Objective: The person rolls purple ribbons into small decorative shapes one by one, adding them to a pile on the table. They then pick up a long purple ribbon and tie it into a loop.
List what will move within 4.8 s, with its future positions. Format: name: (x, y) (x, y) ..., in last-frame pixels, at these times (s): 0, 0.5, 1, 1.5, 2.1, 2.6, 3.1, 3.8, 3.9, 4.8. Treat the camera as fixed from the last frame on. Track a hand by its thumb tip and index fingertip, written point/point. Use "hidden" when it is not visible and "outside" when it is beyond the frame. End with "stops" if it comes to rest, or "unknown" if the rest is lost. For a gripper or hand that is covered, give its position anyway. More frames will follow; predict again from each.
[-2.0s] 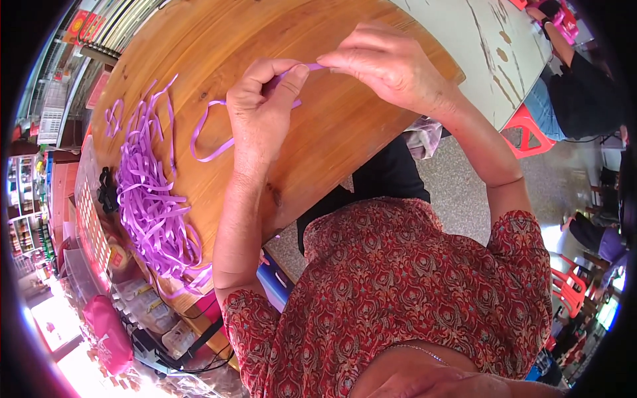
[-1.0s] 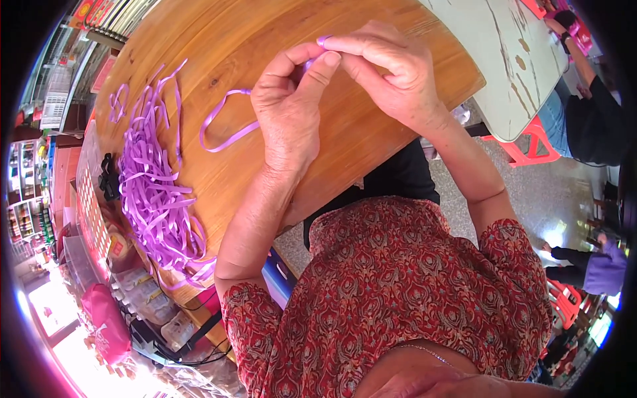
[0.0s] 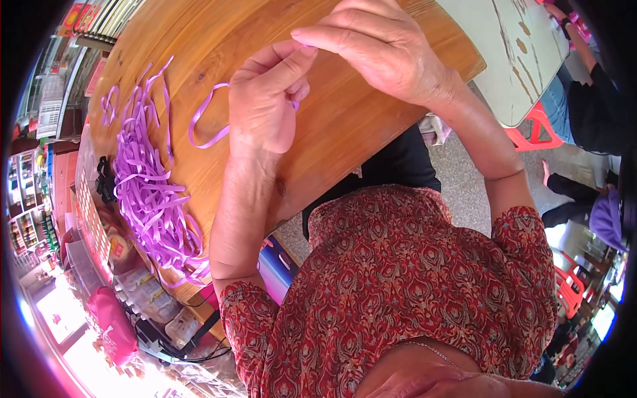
long purple ribbon: (199, 146) (200, 144) (199, 145) (201, 143) (201, 141) (202, 141) (209, 120) (196, 134) (195, 137) (191, 145)
left hand: (303, 49)/(309, 44) (310, 44)/(310, 44) (308, 52)/(305, 43) (305, 55)/(304, 41) (322, 59)/(320, 42) (317, 55)/(315, 51) (303, 70)/(311, 64) (303, 64)/(307, 76) (305, 64)/(309, 77) (280, 36)/(290, 34)
right hand: (337, 37)/(314, 29) (340, 35)/(337, 19) (327, 39)/(321, 40) (331, 24)/(325, 13) (337, 38)/(334, 30) (341, 47)/(337, 31) (332, 73)/(333, 58) (345, 69)/(355, 56) (333, 74)/(348, 61) (316, 95)/(288, 36)

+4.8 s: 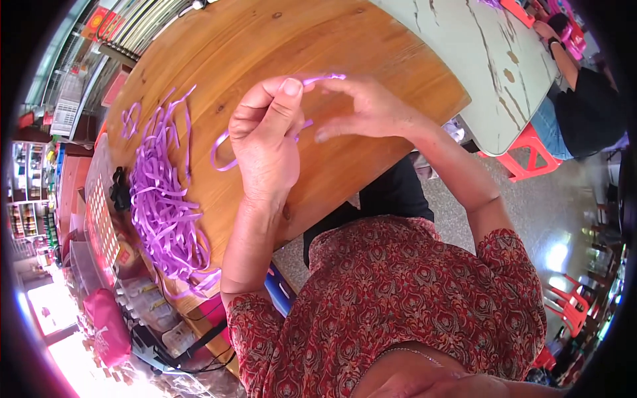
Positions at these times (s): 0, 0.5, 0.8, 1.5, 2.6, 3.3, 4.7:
long purple ribbon: (217, 165) (278, 114) (303, 104) (279, 120) (285, 110) stops
left hand: (291, 85)/(298, 84) (120, 99)/(138, 81) (155, 109)/(170, 99) (364, 100)/(364, 87) (368, 108)/(366, 103) (361, 105)/(365, 107) (356, 106)/(357, 93)
right hand: (318, 133)/(297, 83) (336, 131)/(327, 130) (384, 99)/(371, 99) (379, 85)/(367, 82) (388, 108)/(381, 96) (397, 104)/(389, 84) (374, 103)/(362, 90)

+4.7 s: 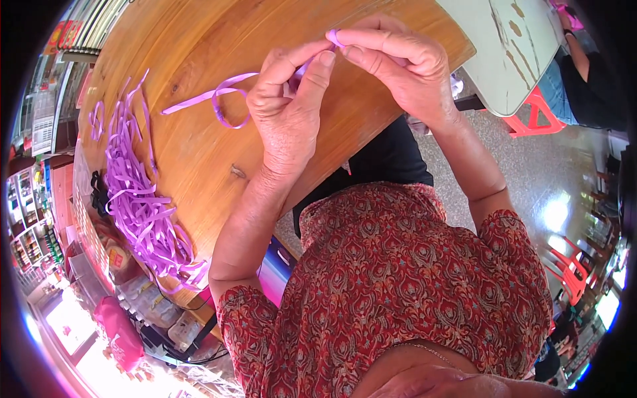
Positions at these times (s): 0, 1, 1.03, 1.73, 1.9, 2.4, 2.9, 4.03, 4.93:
left hand: (328, 59)/(328, 43) (331, 62)/(330, 57) (333, 63)/(333, 58) (331, 61)/(329, 60) (325, 56)/(322, 51) (320, 55)/(313, 47) (316, 59)/(319, 46) (319, 59)/(325, 45) (303, 64)/(302, 59)
right hand: (352, 53)/(334, 38) (363, 59)/(347, 45) (358, 57)/(345, 46) (358, 49)/(340, 24) (334, 42)/(339, 27) (335, 37)/(335, 31) (347, 42)/(340, 40) (347, 47)/(337, 42) (324, 59)/(323, 53)

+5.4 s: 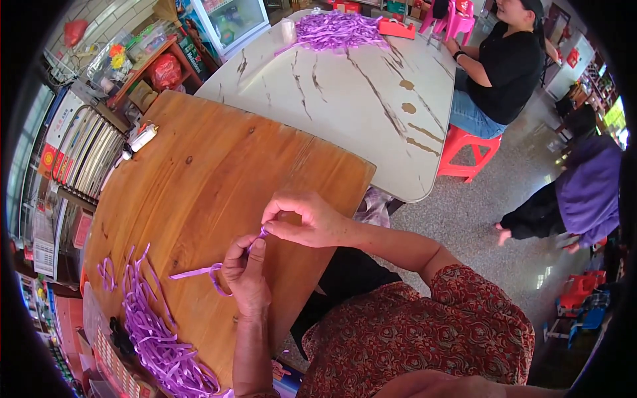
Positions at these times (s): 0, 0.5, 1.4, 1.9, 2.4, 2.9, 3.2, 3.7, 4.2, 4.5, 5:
left hand: (258, 243)/(256, 236) (264, 242)/(262, 241) (254, 239)/(249, 236) (255, 242)/(251, 235) (260, 240)/(257, 236) (256, 246)/(259, 242) (257, 243)/(259, 238) (269, 244)/(269, 239) (259, 240)/(256, 235) (262, 242)/(257, 235) (250, 243)/(247, 234)
right hand: (270, 229)/(268, 222) (280, 232)/(275, 225) (291, 253)/(280, 252) (268, 237)/(249, 228) (271, 238)/(256, 231) (271, 252)/(257, 241) (281, 246)/(264, 239) (280, 239)/(261, 234) (270, 235)/(264, 229) (271, 232)/(269, 230) (264, 235)/(258, 230)

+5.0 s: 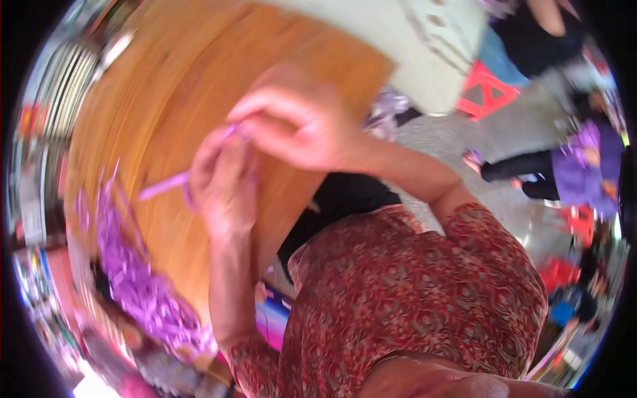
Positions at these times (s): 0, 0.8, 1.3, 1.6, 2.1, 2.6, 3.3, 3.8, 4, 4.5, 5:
long purple ribbon: (185, 180) (185, 178) (184, 178) (184, 177) (180, 182) (179, 182) (181, 178) (182, 178) (180, 182) (237, 146) (191, 149)
left hand: (232, 139)/(229, 127) (227, 143)/(229, 140) (232, 145)/(234, 136) (240, 142)/(236, 131) (240, 144)/(236, 138) (251, 140)/(248, 130) (257, 139)/(256, 136) (255, 139)/(251, 136) (260, 136)/(258, 133) (188, 153)/(181, 150) (170, 192)/(165, 178)
right hand: (251, 124)/(243, 116) (246, 140)/(245, 135) (248, 134)/(253, 130) (254, 128)/(258, 123) (263, 122)/(257, 115) (268, 148)/(243, 123) (289, 119)/(285, 115) (284, 130)/(269, 114) (290, 120)/(285, 113) (321, 50)/(311, 43) (276, 69)/(250, 69)

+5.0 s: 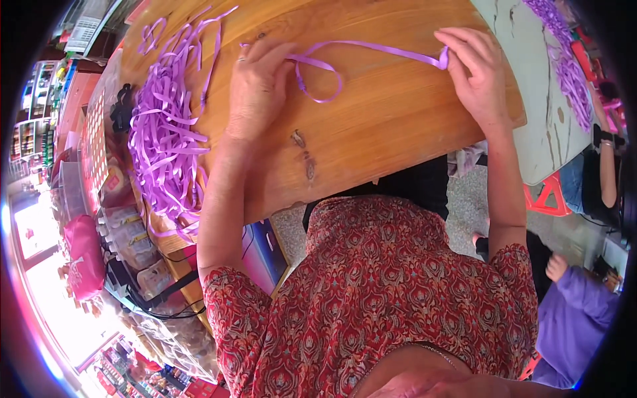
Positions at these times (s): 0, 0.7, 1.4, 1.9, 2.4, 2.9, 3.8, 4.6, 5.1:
long purple ribbon: (343, 43) (422, 46) (367, 153) (361, 133) (386, 105) (390, 3) (436, 3) (375, 77) (375, 77)
small purple bead: hidden hidden hidden hidden hidden hidden hidden (290, 9) (310, 0)
left hand: (284, 63)/(291, 48) (322, 84)/(323, 76) (357, 80)/(364, 51) (355, 43)/(359, 24) (308, 25)/(311, 18) (198, 40)/(200, 36) (141, 56)/(156, 36) (282, 14)/outside (309, 8)/outside
right hand: (459, 51)/(445, 33) (399, 108)/(391, 89) (388, 120)/(387, 93) (368, 82)/(387, 72) (374, 34)/(392, 31) (522, 39)/(518, 31) (566, 73)/(560, 60) outside outside

